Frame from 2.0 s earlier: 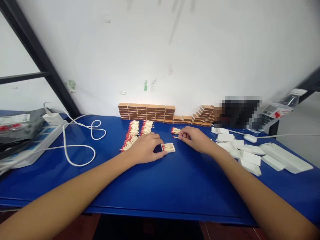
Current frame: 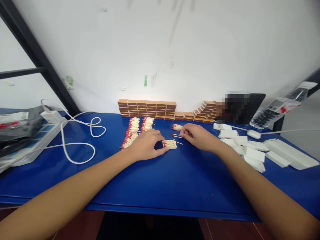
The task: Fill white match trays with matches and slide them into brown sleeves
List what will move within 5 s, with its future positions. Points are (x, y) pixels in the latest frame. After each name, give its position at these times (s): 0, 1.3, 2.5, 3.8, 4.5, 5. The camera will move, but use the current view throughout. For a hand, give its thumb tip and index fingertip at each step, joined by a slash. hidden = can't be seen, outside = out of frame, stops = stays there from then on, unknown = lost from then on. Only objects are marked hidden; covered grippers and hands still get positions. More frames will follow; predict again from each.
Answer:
right hand: (182, 134)/(182, 137) (180, 132)/(180, 133) (184, 132)/(184, 133) (180, 131)/(180, 131) (181, 132)/(182, 135) (176, 134)/(177, 136)

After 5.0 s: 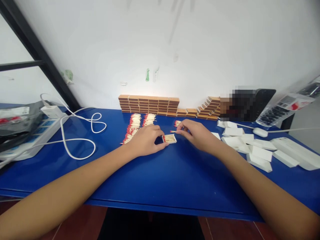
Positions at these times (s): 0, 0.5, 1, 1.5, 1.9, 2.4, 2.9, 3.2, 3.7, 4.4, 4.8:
red-tipped match: (174, 132) (172, 135) (171, 139) hidden hidden hidden hidden hidden hidden hidden hidden
right hand: (178, 131)/(180, 132) (177, 135)/(176, 137) (173, 138)/(172, 141) (171, 142)/(167, 145) (177, 136)/(176, 138) (177, 137)/(178, 140) (174, 137)/(176, 141) (176, 139)/(179, 141) (176, 137)/(177, 141) (173, 141)/(174, 143) (175, 140)/(174, 142)

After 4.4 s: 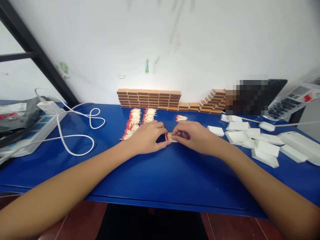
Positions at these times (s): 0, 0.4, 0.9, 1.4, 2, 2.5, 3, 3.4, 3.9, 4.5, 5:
brown matchbox sleeve: (194, 104) (194, 104) (194, 104) (194, 104) (194, 104) (194, 104) (194, 104) (194, 104) (193, 102) (191, 103) (202, 122)
left hand: (170, 143)/(166, 138) (170, 143)/(166, 138) (170, 143)/(166, 138) (170, 143)/(167, 137) (170, 142)/(167, 137) (169, 142)/(167, 137) (169, 142)/(166, 137) (168, 142)/(167, 137) (168, 143)/(166, 137) (168, 143)/(167, 137) (167, 137)/(164, 132)
right hand: (174, 137)/(175, 139) (176, 136)/(175, 139) (175, 140)/(168, 143) (179, 135)/(173, 137) (177, 136)/(169, 137) (181, 132)/(174, 133) (226, 106)/(227, 110) (203, 106)/(204, 103) (192, 104)/(193, 103) (193, 104)/(192, 102) (197, 125)/(201, 123)

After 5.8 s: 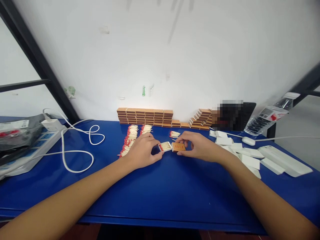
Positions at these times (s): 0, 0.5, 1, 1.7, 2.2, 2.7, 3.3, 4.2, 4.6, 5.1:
brown matchbox sleeve: (178, 147) (178, 143) (176, 141) (171, 147) (177, 118) stops
left hand: (163, 151)/(161, 146) (163, 149)/(163, 145) (163, 149)/(163, 144) (168, 154)/(166, 142) (166, 153)/(167, 148) (167, 154)/(166, 150) (167, 157)/(167, 153) (167, 158)/(166, 155) stops
right hand: (178, 153)/(177, 145) (176, 150)/(176, 143) (177, 149)/(176, 140) (175, 153)/(172, 142) (179, 122)/(180, 118) (183, 123)/(183, 120) (179, 126)/(181, 127) (176, 126)/(181, 128) (184, 121)/(185, 124) (181, 125)/(181, 124)

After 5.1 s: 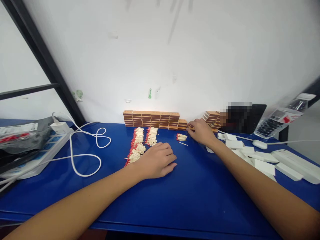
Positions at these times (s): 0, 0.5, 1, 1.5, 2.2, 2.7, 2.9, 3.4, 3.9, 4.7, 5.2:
white match tray: (210, 150) (210, 150) (213, 146) (181, 152) (180, 154) (179, 152) (180, 153) (182, 155) (180, 154) (182, 156) (182, 156)
red-tipped match: (183, 143) (183, 143) (183, 143) (183, 143) (183, 143) (176, 153) (175, 152) hidden hidden hidden hidden
red-tipped match: hidden hidden hidden hidden hidden hidden hidden (181, 140) (176, 151) hidden hidden
left hand: (177, 163)/(175, 161) (177, 163)/(175, 160) (175, 158)/(172, 155) (174, 160)/(171, 151) (174, 160)/(170, 152) (174, 159)/(170, 151) (174, 160)/(171, 152) (175, 161)/(172, 154) (174, 159)/(172, 152) (175, 161)/(173, 154) (176, 162)/(174, 154)
right hand: (188, 127)/(188, 126) (202, 131)/(204, 131) (204, 150)/(202, 143) (184, 154)/(180, 147) (187, 142)/(188, 145) (181, 153)/(183, 155) (180, 150)/(182, 152) (184, 140)/(186, 143) (180, 151)/(184, 154) (184, 139)/(185, 141) (186, 138)/(186, 139)

